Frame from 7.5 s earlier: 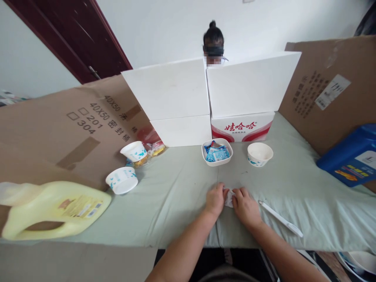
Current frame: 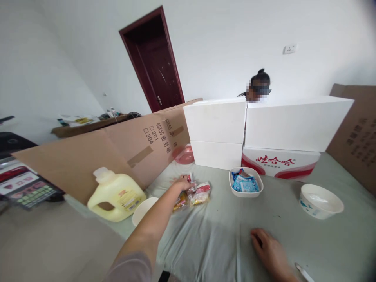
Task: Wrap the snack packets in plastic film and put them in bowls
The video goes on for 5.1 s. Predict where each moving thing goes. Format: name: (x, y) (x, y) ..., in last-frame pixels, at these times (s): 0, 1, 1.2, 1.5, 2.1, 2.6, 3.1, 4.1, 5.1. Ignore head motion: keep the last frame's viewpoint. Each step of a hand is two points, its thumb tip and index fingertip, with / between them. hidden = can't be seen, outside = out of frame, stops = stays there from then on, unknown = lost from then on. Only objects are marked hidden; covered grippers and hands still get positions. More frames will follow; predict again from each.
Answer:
yellow snack packet: (200, 197) (218, 204) (245, 237) (244, 239) (238, 242) (245, 243) (248, 248) (239, 244) (253, 256)
clear plastic film: (200, 197) (218, 205) (245, 238) (245, 240) (239, 240) (246, 243) (247, 245) (239, 240) (253, 268)
yellow snack packet: (179, 204) (209, 238) (209, 238) (209, 238) (183, 214) stops
clear plastic film: (180, 204) (201, 215) (201, 215) (201, 215) (183, 212) (188, 214) stops
left hand: (196, 183)/(189, 175) (212, 212)/(216, 201) (236, 241)/(242, 229) (241, 249)/(243, 233) (196, 215)/(200, 212) (240, 256)/(251, 247) (241, 258)/(249, 251) (229, 240)/(233, 230) (236, 276)/(242, 274)
right hand: (253, 235)/(250, 236) (254, 235)/(250, 236) (255, 235)/(251, 235) (261, 233)/(254, 226) (245, 252)/(240, 238) (282, 263)/(280, 248) (265, 257)/(258, 247) (249, 257)/(246, 241) outside

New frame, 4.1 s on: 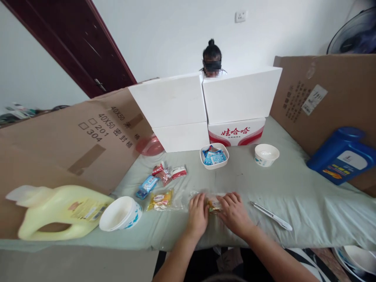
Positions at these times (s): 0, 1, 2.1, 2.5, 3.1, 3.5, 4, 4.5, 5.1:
yellow snack packet: (214, 205) (225, 209) (213, 156) stops
clear plastic film: (213, 202) (225, 217) (214, 212) (224, 214) (224, 220) (229, 207) (230, 206) (228, 206) (224, 204)
left hand: (205, 205)/(208, 197) (213, 228)/(219, 224) (211, 169)/(210, 163) (208, 229)/(212, 223) (196, 237)/(200, 241) (204, 200)/(206, 194) (205, 196)/(204, 185) (204, 194)/(203, 184) (216, 214)/(211, 192)
right hand: (221, 211)/(218, 201) (243, 230)/(241, 234) (235, 228)/(237, 202) (239, 227)/(239, 204) (260, 254)/(250, 248) (252, 213)/(253, 203) (255, 208)/(256, 198) (257, 202)/(259, 202) (234, 216)/(234, 195)

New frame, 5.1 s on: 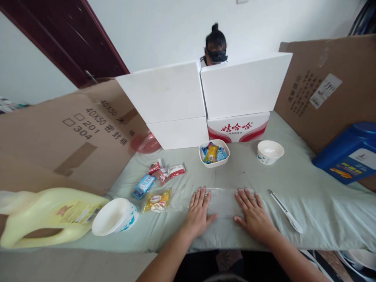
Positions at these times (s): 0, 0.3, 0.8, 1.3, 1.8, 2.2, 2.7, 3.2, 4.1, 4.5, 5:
clear plastic film: (224, 204) (227, 207) (227, 205) (225, 199) (230, 197) (224, 196) (236, 214) (228, 212) (227, 208) (229, 210) (222, 202)
left hand: (216, 215)/(210, 192) (205, 224)/(206, 205) (195, 211)/(200, 211) (198, 194)/(200, 192) (230, 202)/(230, 189) (206, 202)/(198, 188) (248, 236)/(251, 226) (229, 215)/(229, 217) (226, 210)/(226, 201) (225, 207)/(229, 205) (216, 206)/(215, 188)
right hand: (234, 217)/(235, 195) (249, 226)/(247, 204) (260, 223)/(257, 224) (251, 193)/(252, 195) (250, 191)/(251, 193) (253, 191)/(251, 194) (256, 213)/(251, 212) (241, 226)/(233, 223) (241, 239)/(231, 229) (235, 234)/(230, 232) (225, 194)/(225, 196)

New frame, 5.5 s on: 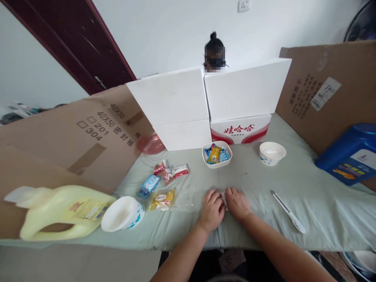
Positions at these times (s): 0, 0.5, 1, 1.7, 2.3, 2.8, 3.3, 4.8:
clear plastic film: (224, 201) (225, 200) (231, 189) hidden hidden hidden hidden hidden
yellow snack packet: (163, 199) (163, 199) (163, 199) (163, 199) (163, 199) (166, 199) (185, 200) (216, 210)
clear plastic film: (166, 199) (166, 199) (166, 199) (166, 199) (166, 199) (169, 198) (186, 200) (229, 214)
left hand: (222, 205)/(225, 205) (223, 206)/(224, 203) (220, 204)/(222, 199) (221, 206)/(224, 202) (194, 211)/(198, 201) (169, 198)/(170, 198) (180, 199)/(174, 192) (208, 220)/(203, 194)
right hand: (228, 194)/(227, 195) (232, 194)/(228, 191) (239, 181)/(236, 179) (262, 152)/(264, 149) (267, 190)/(265, 189) unknown

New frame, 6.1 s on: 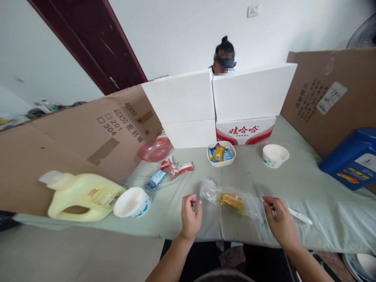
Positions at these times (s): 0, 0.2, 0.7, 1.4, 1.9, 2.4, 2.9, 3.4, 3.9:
yellow snack packet: (231, 201) (231, 200) (231, 201) (231, 201) (232, 194) (213, 147) stops
clear plastic film: (231, 201) (232, 196) (231, 196) (229, 209) (223, 209) (222, 206) (224, 208) (229, 216) (235, 225)
left hand: (200, 202)/(197, 198) (220, 206)/(226, 203) (209, 198)/(213, 200) (217, 202)/(213, 193) (225, 198)/(232, 188) (211, 150)/(210, 147) (199, 193)/(204, 189) (207, 228)/(212, 221) (202, 234)/(207, 236)
right hand: (265, 204)/(262, 200) (243, 210)/(237, 208) (253, 200)/(251, 201) (237, 215)/(241, 192) (237, 217)/(241, 194) (237, 216)/(241, 194) (237, 216)/(241, 194) (251, 227)/(249, 203) (275, 253)/(263, 243)

